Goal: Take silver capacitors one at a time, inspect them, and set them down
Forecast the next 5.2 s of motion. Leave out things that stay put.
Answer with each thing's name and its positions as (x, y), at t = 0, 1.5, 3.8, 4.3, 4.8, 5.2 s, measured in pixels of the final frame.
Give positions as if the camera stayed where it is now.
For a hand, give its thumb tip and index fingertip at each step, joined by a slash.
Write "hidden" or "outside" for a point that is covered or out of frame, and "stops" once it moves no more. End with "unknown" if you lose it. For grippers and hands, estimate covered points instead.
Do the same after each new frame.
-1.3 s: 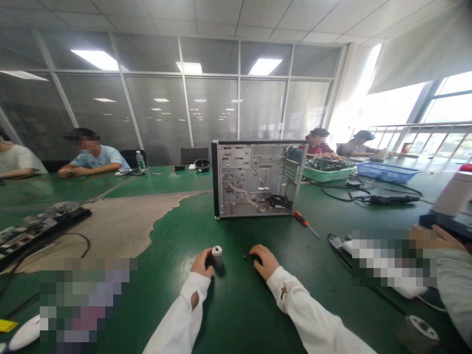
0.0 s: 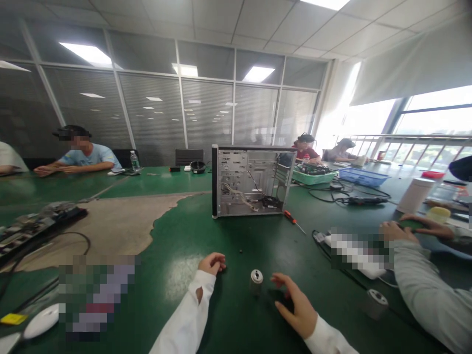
silver cylindrical capacitor: (374, 305) (374, 305) (374, 305) (327, 288) (281, 271) (246, 259)
right hand: (279, 303)/(275, 277) (292, 288)/(287, 266) unknown

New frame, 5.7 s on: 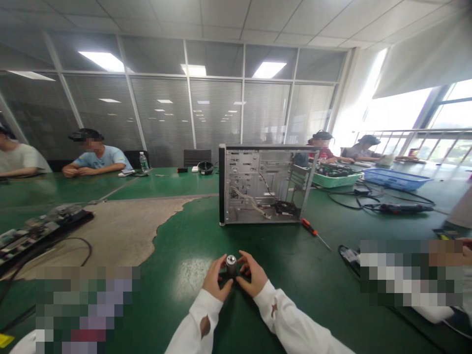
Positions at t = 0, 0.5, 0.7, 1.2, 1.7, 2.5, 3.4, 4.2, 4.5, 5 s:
left hand: (228, 283)/(226, 257) (233, 276)/(231, 259) (232, 276)/(231, 260) (235, 279)/(235, 259) (232, 279)/(233, 256) (227, 275)/(228, 255) (234, 276)/(227, 256) (225, 259)/(228, 254) (230, 262)/(237, 260) (235, 267)/(223, 253)
right hand: (241, 281)/(239, 253) (243, 281)/(239, 253) (244, 282)/(235, 257) (243, 285)/(235, 260) (241, 293)/(234, 257) (238, 289)/(235, 256) (237, 291)/(234, 258) (236, 287)/(239, 255) (238, 285)/(241, 253) (240, 284)/(240, 253)

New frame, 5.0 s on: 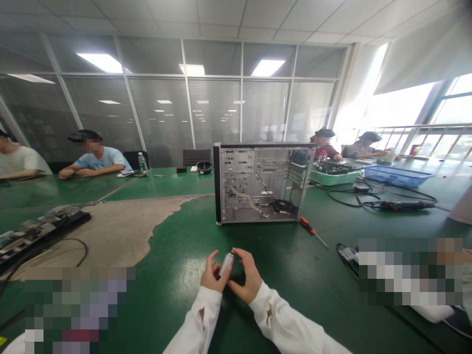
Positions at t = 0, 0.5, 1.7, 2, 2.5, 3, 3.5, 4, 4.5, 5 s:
left hand: (229, 266)/(218, 253) (230, 271)/(216, 251) (225, 264)/(224, 257) (227, 266)/(223, 258) (216, 259)/(224, 260) (215, 258)/(225, 259) (232, 274)/(228, 261) (231, 272)/(226, 261) (235, 282)/(233, 269) (231, 278)/(229, 262)
right hand: (234, 283)/(234, 252) (235, 281)/(235, 251) (234, 288)/(232, 255) (235, 286)/(232, 254) (229, 283)/(234, 254) (233, 270)/(237, 253) (238, 284)/(231, 255) (239, 275)/(235, 253) (237, 269)/(232, 265) (241, 256)/(238, 255)

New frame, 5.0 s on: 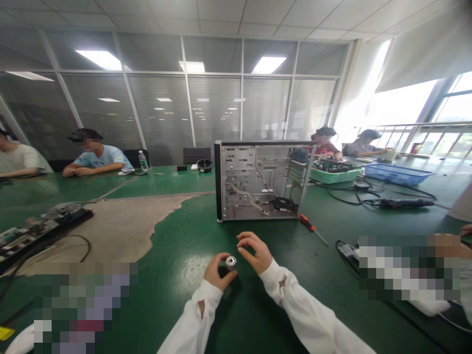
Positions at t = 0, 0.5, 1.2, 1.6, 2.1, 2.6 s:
silver cylindrical capacitor: (231, 265) (223, 259) (224, 261) (240, 271) (332, 300) hidden
left hand: (232, 273)/(230, 258) (218, 271)/(220, 250) (214, 270)/(218, 251) (221, 275)/(229, 259) (222, 271)/(227, 256) (222, 270)/(226, 256)
right hand: (242, 252)/(238, 250) (261, 258)/(252, 254) (266, 254)/(256, 249) (244, 282)/(238, 259) (330, 308)/(322, 286) unknown

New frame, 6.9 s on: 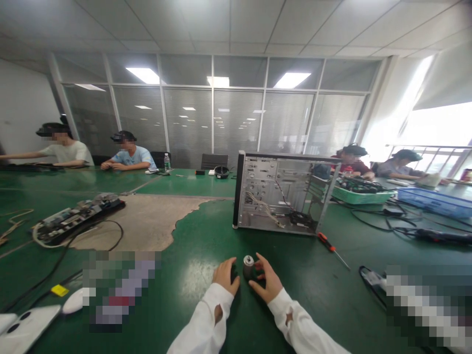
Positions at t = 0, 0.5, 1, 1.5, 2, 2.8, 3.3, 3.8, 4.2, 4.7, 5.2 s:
silver cylindrical capacitor: (249, 266) (250, 263) (242, 259) (242, 258) (245, 262) (254, 257) (254, 257) (250, 256) stops
left hand: (235, 279)/(235, 260) (251, 268)/(253, 258) (240, 255)/(234, 249) (238, 254)/(237, 251) (241, 256)/(241, 255) (244, 259)/(242, 260) (246, 261)/(243, 260) (242, 256)/(238, 257) (240, 255)/(237, 256) (242, 256)/(242, 253) (241, 254)/(242, 255)
right hand: (253, 281)/(256, 254) (254, 278)/(252, 250) (249, 274)/(251, 252) (248, 272)/(249, 255) (252, 272)/(249, 256) (254, 262)/(257, 252) (258, 257)/(259, 250) (259, 259)/(255, 254) (258, 257)/(257, 263) (259, 255)/(255, 265) (257, 262)/(255, 256)

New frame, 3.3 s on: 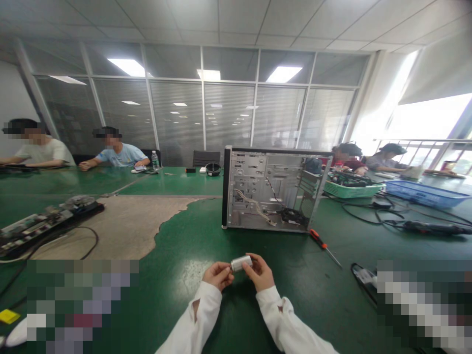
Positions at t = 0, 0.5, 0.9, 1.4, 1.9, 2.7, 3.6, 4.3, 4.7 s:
silver cylindrical capacitor: (241, 264) (237, 263) (235, 265) (236, 267) (234, 265) (236, 272) (230, 266) (232, 267) (232, 270)
left hand: (232, 268)/(229, 268) (227, 264)/(224, 265) (225, 263)/(223, 264) (227, 264)/(229, 259) (227, 261)/(229, 261) (227, 258)/(228, 267) (228, 268)/(224, 258) (236, 277)/(223, 252) (236, 280)/(225, 254)
right hand: (245, 264)/(247, 255) (246, 266)/(242, 260) (245, 264)/(245, 270) (246, 262)/(242, 272) (243, 270)/(242, 263) (235, 283)/(238, 269) (237, 275)/(238, 262) (238, 281)/(236, 263) (240, 279)/(238, 261)

